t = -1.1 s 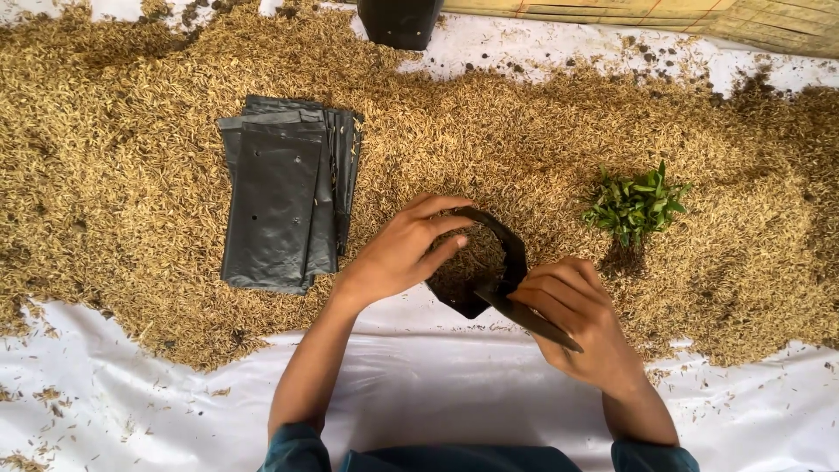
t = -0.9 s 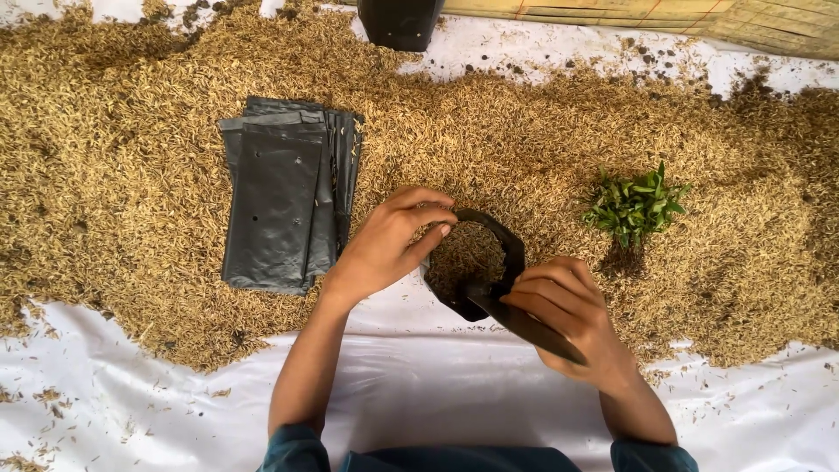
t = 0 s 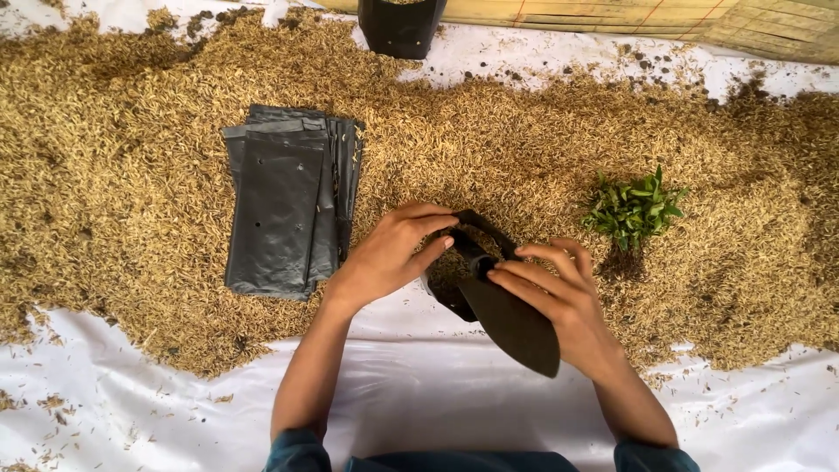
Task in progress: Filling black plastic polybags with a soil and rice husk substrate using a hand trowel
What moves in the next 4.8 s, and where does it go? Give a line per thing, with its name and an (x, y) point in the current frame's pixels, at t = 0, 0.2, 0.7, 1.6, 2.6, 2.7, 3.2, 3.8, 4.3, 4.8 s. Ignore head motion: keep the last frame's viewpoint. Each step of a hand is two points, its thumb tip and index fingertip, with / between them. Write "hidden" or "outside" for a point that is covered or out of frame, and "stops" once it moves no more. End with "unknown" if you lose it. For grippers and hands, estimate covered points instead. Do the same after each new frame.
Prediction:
black hand trowel: (493, 298) (507, 293) (501, 305) (513, 303) (492, 303) (491, 296) (505, 307) (522, 307) (500, 288) (605, 105)
left hand: (441, 241)/(458, 223) (441, 242)/(458, 222) (445, 244)/(463, 218) (450, 246)/(459, 215) (439, 233)/(449, 199) (438, 233)/(449, 201) (438, 233)/(449, 199) (439, 234)/(450, 215) stops
right hand: (498, 293)/(490, 279) (505, 293)/(501, 273) (495, 306)/(495, 288) (505, 308)/(510, 289) (492, 301)/(489, 285) (492, 300)/(489, 279) (498, 310)/(493, 294) (518, 309)/(520, 297) (495, 283)/(499, 278) (595, 154)/(595, 140)

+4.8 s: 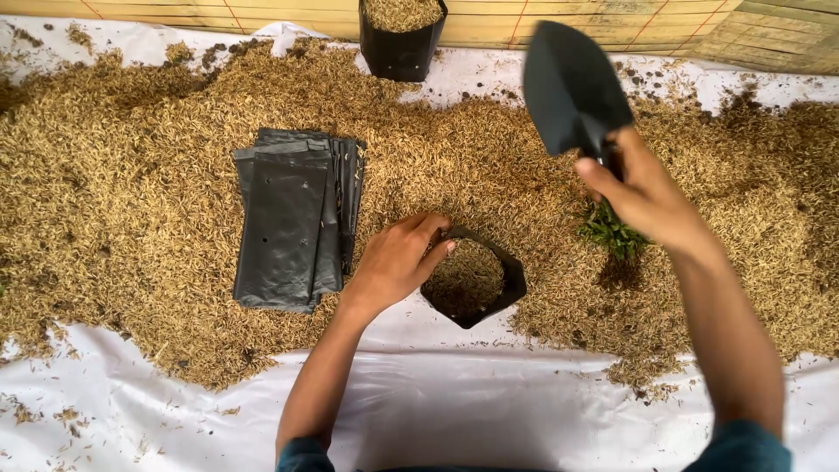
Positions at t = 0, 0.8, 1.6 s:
black hand trowel: (586, 121) (524, 104) (602, 79)
right hand: (578, 166)/(579, 153) (542, 125)/(524, 110) (641, 95)/(618, 71)

